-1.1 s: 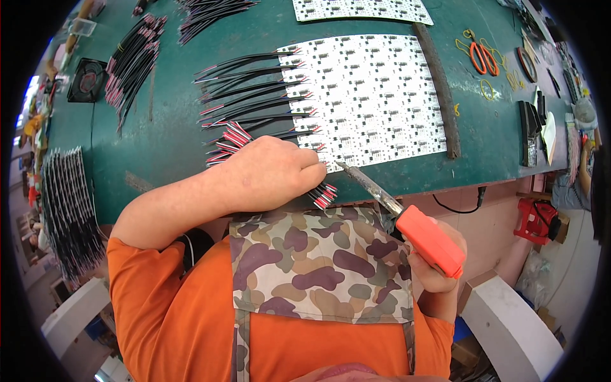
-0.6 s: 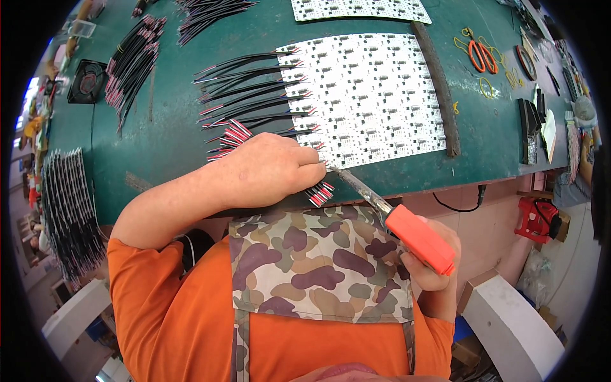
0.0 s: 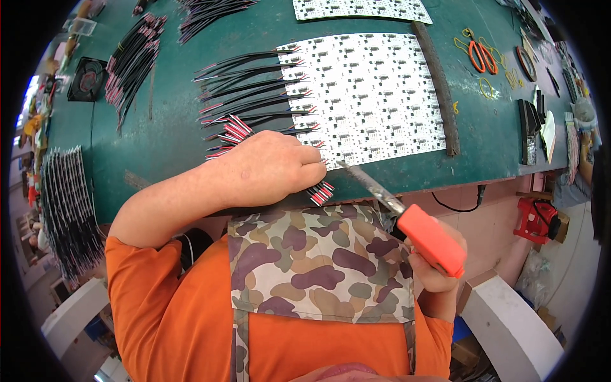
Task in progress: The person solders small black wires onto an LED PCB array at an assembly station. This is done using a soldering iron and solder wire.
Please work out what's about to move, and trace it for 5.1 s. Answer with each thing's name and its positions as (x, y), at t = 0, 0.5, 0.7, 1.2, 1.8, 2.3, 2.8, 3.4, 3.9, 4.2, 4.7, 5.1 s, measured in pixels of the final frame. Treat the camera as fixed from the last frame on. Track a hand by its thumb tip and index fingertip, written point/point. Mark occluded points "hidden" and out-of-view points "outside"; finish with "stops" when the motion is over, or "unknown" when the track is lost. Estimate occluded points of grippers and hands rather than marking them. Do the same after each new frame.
orange soldering gun: (418, 229) (462, 195) (469, 166) (478, 109) (487, 72) (485, 72) (479, 72) (476, 71) (474, 73) (468, 70) (415, 67) (388, 71)
bunch of black wires with red and white tips: (272, 164) (193, 81) (117, 76) (128, 78) hidden hidden hidden hidden hidden hidden hidden hidden
bunch of black wires with blue and red tips: hidden hidden hidden hidden hidden (216, 6) outside (212, 12) (228, 1) outside (257, 52) (257, 55)
left hand: (303, 177)/(318, 166) (212, 85)/(229, 75) (112, 49)/(123, 41) (133, 69)/(119, 55) (221, 22)/outside (219, 13)/(223, 8) outside outside outside outside (278, 64)/(296, 49) (282, 63)/(284, 59)
right hand: (407, 254)/(416, 226) (439, 230)/(445, 198) (450, 200)/(458, 167) (464, 150)/(466, 109) (480, 105)/(475, 71) (476, 104)/(476, 71) (468, 104)/(471, 72) (466, 102)/(467, 72) (464, 105)/(465, 76) (459, 105)/(459, 71) (417, 105)/(412, 71) (392, 109)/(389, 83)

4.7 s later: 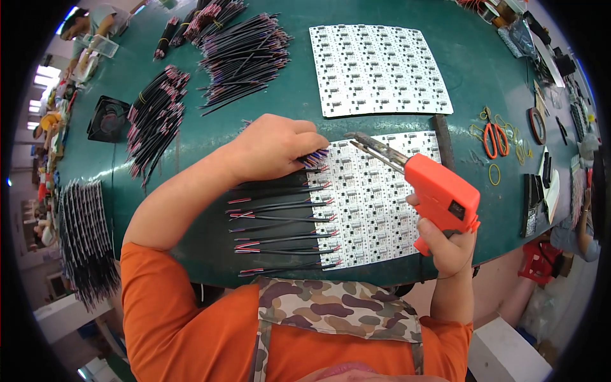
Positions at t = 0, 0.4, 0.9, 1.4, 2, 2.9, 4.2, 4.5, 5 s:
orange soldering gun: (430, 183) (405, 184) (401, 185) (408, 186) (401, 193) (421, 184) (415, 205) (408, 208) (402, 212)
bunch of black wires with blue and red tips: (284, 143) (285, 145) (286, 145) (285, 144) (288, 138) (289, 114) (287, 157) stops
left hand: (305, 158)/(322, 145) (308, 156)/(310, 152) (310, 156)/(309, 152) (303, 157)/(320, 148) (310, 154)/(308, 152) (314, 130)/(321, 116) (307, 170)/(307, 166) (303, 173)/(321, 164) (309, 172)/(315, 166)
right hand: (424, 223)/(427, 186) (403, 223)/(404, 197) (399, 224)/(402, 203) (407, 224)/(407, 196) (399, 230)/(401, 203) (416, 222)/(419, 194) (407, 245)/(409, 217) (410, 243)/(408, 217) (401, 249)/(405, 215)

